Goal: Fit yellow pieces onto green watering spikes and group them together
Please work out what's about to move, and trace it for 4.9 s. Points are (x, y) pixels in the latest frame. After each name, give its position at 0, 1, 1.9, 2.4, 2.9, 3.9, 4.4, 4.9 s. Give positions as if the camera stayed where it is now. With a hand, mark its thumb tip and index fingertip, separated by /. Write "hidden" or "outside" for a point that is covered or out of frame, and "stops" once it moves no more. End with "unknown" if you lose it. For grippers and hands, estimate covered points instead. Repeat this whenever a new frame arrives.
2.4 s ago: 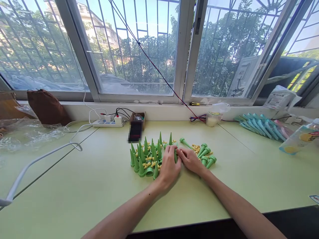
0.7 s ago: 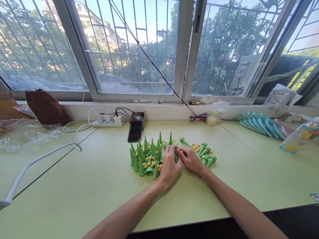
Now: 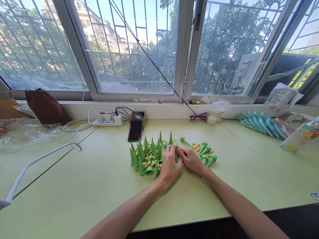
right hand: (176, 149)/(182, 158) (176, 151)/(176, 157) (177, 149)/(177, 156) (177, 149)/(178, 155) (177, 148)/(184, 158) (177, 149)/(178, 154) (177, 150)/(177, 153) (176, 149)/(179, 155)

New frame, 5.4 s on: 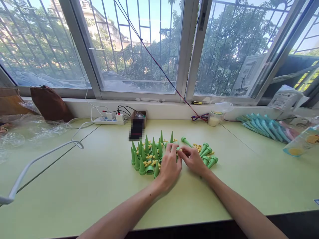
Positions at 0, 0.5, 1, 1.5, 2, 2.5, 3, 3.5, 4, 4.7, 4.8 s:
green watering spike: (177, 153) (178, 155) (179, 153) (178, 153) (179, 155) (178, 154) (177, 153) (178, 151) (178, 151) (184, 159) (183, 157)
left hand: (178, 154)/(181, 148) (178, 155)/(182, 150) (179, 155)/(183, 147) (178, 155)/(181, 145) (179, 156)/(183, 149) (177, 156)/(181, 148) (178, 156)/(181, 148) (180, 151)/(183, 146) (179, 152)/(183, 150) (186, 161)/(188, 164) (185, 161)/(187, 163)
right hand: (177, 151)/(181, 157) (179, 149)/(185, 159) (180, 149)/(185, 157) (178, 150)/(182, 155) (180, 149)/(187, 157) (178, 151)/(185, 158) (179, 150)/(186, 158) (184, 143)/(187, 154) (184, 143)/(188, 155) (190, 139)/(189, 151) (190, 139)/(188, 151)

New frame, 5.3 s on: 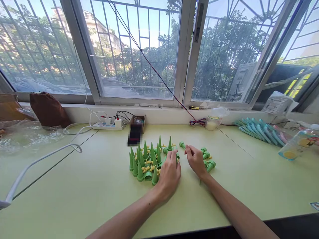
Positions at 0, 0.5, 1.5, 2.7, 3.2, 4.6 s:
green watering spike: (177, 158) (176, 164) (176, 164) (160, 154) (160, 157) (160, 157)
green watering spike with yellow valve: (163, 164) (163, 164) (163, 164) (163, 164) (163, 164) (169, 161)
left hand: (176, 161)/(180, 151) (194, 180)/(197, 184) (190, 177)/(191, 182) (192, 180)/(194, 186) (193, 181)/(195, 185) (184, 171)/(188, 175)
right hand: (186, 145)/(186, 155) (184, 148)/(184, 152) (181, 151)/(175, 152) (163, 149)/(160, 150) (166, 151)/(162, 153) (170, 155)/(168, 153)

